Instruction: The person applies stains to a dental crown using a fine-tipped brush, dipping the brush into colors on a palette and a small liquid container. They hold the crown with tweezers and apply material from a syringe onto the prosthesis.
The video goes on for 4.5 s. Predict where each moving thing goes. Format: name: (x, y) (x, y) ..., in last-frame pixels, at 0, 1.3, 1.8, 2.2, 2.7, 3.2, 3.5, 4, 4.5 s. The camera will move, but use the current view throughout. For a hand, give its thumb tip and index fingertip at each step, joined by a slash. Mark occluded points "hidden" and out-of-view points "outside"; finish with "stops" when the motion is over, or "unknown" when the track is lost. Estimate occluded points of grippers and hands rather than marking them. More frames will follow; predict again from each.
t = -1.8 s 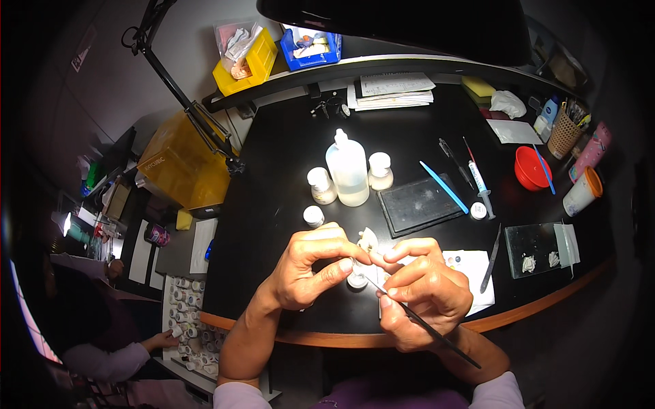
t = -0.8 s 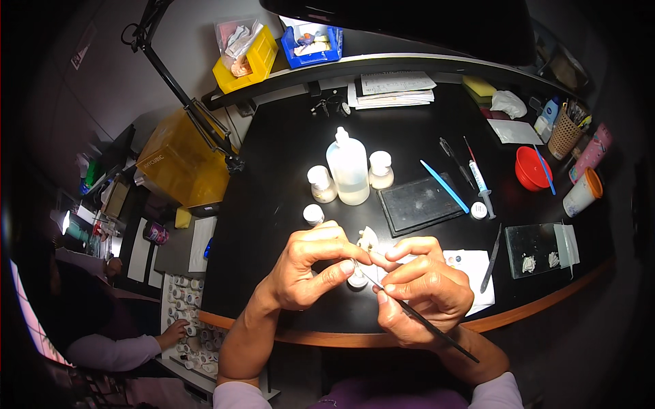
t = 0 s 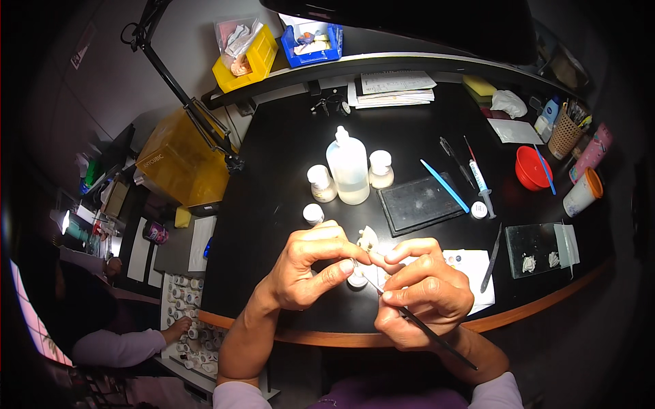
right hand: (381, 303)/(387, 298) (382, 305)/(387, 302) (378, 302)/(385, 298) (386, 302)/(392, 302) stops

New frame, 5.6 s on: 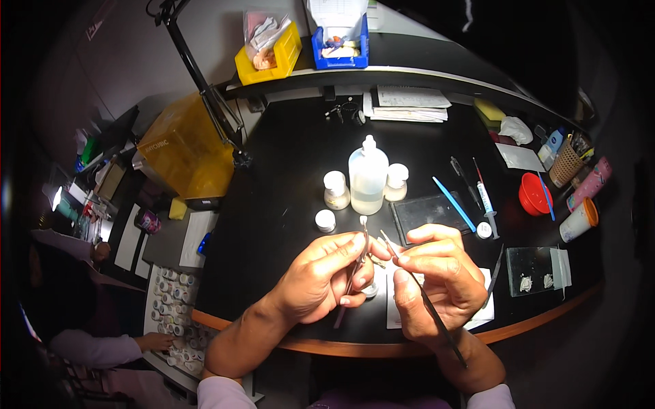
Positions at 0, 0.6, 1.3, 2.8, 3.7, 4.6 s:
fine-tipped black brush: (428, 302) (395, 278) (389, 276) (454, 285) (436, 275) (445, 300)
metal locking tweezers: (358, 262) (362, 268) (361, 269) (351, 216) (365, 230) (337, 232)
small white dental crown: (363, 219) (371, 223) (372, 222) (356, 209) (375, 227) (356, 216)
left hand: (356, 233)/(386, 255) (362, 237)/(389, 257) (362, 232)/(390, 258) (346, 217)/(360, 221) (359, 232)/(360, 231) (343, 237)/(346, 226)
right hand: (398, 273)/(405, 263) (386, 263)/(392, 256) (387, 266)/(390, 259) (466, 297)/(460, 286) (449, 291)/(441, 275) (498, 219)/(500, 214)

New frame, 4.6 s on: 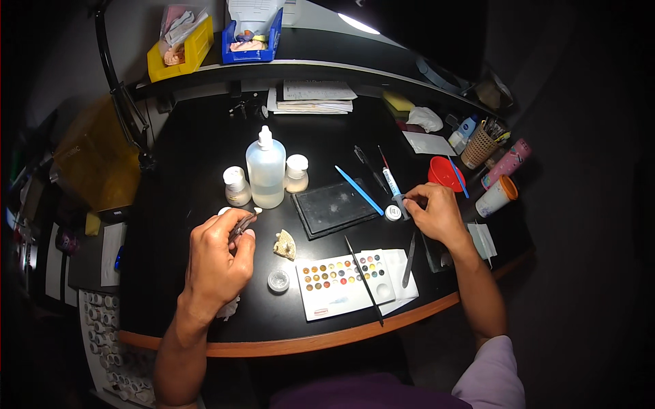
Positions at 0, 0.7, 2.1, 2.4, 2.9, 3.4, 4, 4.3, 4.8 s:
metal locking tweezers: (241, 228) (249, 237) (264, 245) (262, 248) (255, 232) (262, 231) stops
small white dental crown: (258, 210) (263, 212) (278, 230) (276, 231) (267, 214) (275, 215) stops
white and blue syringe: (395, 190) (405, 176) (324, 275) (320, 266) (341, 243) (325, 251) (328, 251) stops
left hand: (247, 232)/(250, 221) (264, 240)/(264, 231) (267, 263)/(271, 249) (265, 264)/(271, 252) (269, 255)/(263, 237) (276, 256)/(269, 234) (274, 254)/(265, 240) stops
right hand: (408, 202)/(410, 197) (412, 189)/(419, 191) (344, 264)/(339, 260) (343, 255)/(338, 250) (351, 248)/(356, 239) (335, 257)/(340, 254) (339, 254)/(346, 252) stops

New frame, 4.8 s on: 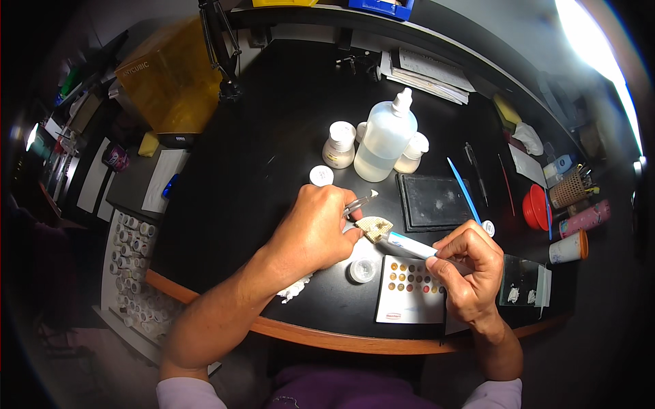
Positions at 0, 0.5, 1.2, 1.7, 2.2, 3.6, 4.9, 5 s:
metal locking tweezers: (354, 206) (352, 207) (377, 211) (446, 216) (489, 199) (424, 235) (419, 238) (419, 238)
small white dental crown: (374, 192) (373, 193) (395, 177) (455, 140) (495, 144) (397, 210) (395, 215) (395, 215)
white and blue syringe: (420, 249) (460, 225) (484, 227) (508, 225) stops
wedge-shaped honeycomb firing tray: (374, 228) (375, 228) (382, 235) (382, 235) (382, 235) (385, 220) (389, 228) (389, 228)
left hand: (360, 232)/(355, 217) (359, 231)/(354, 214) (365, 213)/(394, 209) (458, 195)/(458, 167) (343, 238)/(387, 170) (377, 234)/(391, 161) (381, 241)/(400, 166) (381, 241)/(400, 166)
right hand: (435, 259)/(442, 262) (479, 240)/(487, 242) (487, 227)/(495, 223) (423, 240)/(413, 233) (473, 224)/(467, 220) (424, 244)/(418, 251) (421, 247)/(413, 247) (420, 248)/(413, 247)

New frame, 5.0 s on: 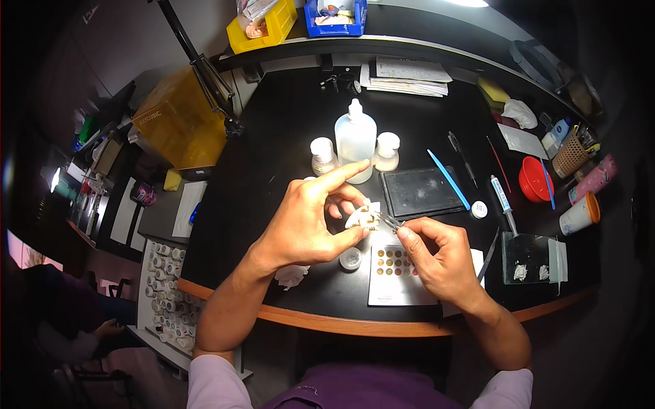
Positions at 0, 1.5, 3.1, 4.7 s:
fine-tipped black brush: (435, 278) (435, 278) (435, 278) (503, 293)
metal locking tweezers: (394, 224) (394, 224) (485, 203) (485, 203)
small white dental crown: (375, 208) (376, 207) (360, 212) (349, 211)
left hand: (362, 231)/(368, 164) (366, 232)/(371, 167) (350, 240)/(369, 174) (339, 238)/(359, 173)
right hand: (401, 233)/(398, 235) (397, 232)/(399, 240) (448, 254)/(440, 251) (486, 292)/(479, 293)

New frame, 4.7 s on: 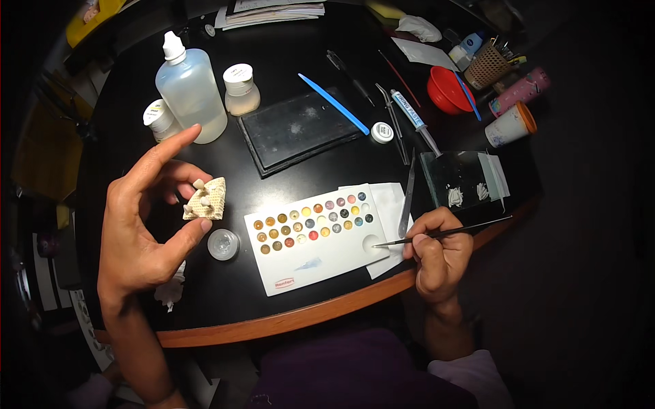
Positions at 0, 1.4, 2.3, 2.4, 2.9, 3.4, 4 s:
fine-tipped black brush: (445, 232) (447, 233) (446, 235) (450, 234) (386, 283) (344, 311) (342, 314)
small clear open jar: (223, 244) (223, 244) (223, 244) (223, 244) (241, 277) (247, 285) (251, 285)
left hand: (199, 225)/(198, 128) (216, 217)/(221, 143) (234, 259)/(202, 236) (239, 255)/(209, 236) (243, 289)/(228, 274) (248, 299)/(234, 286) (251, 300)/(236, 282)
right hand: (421, 234)/(412, 237) (433, 235)/(426, 231) (430, 237)/(418, 232) (431, 236)/(421, 232) (380, 288)/(371, 277) (305, 306)/(296, 299) (291, 311)/(285, 300)

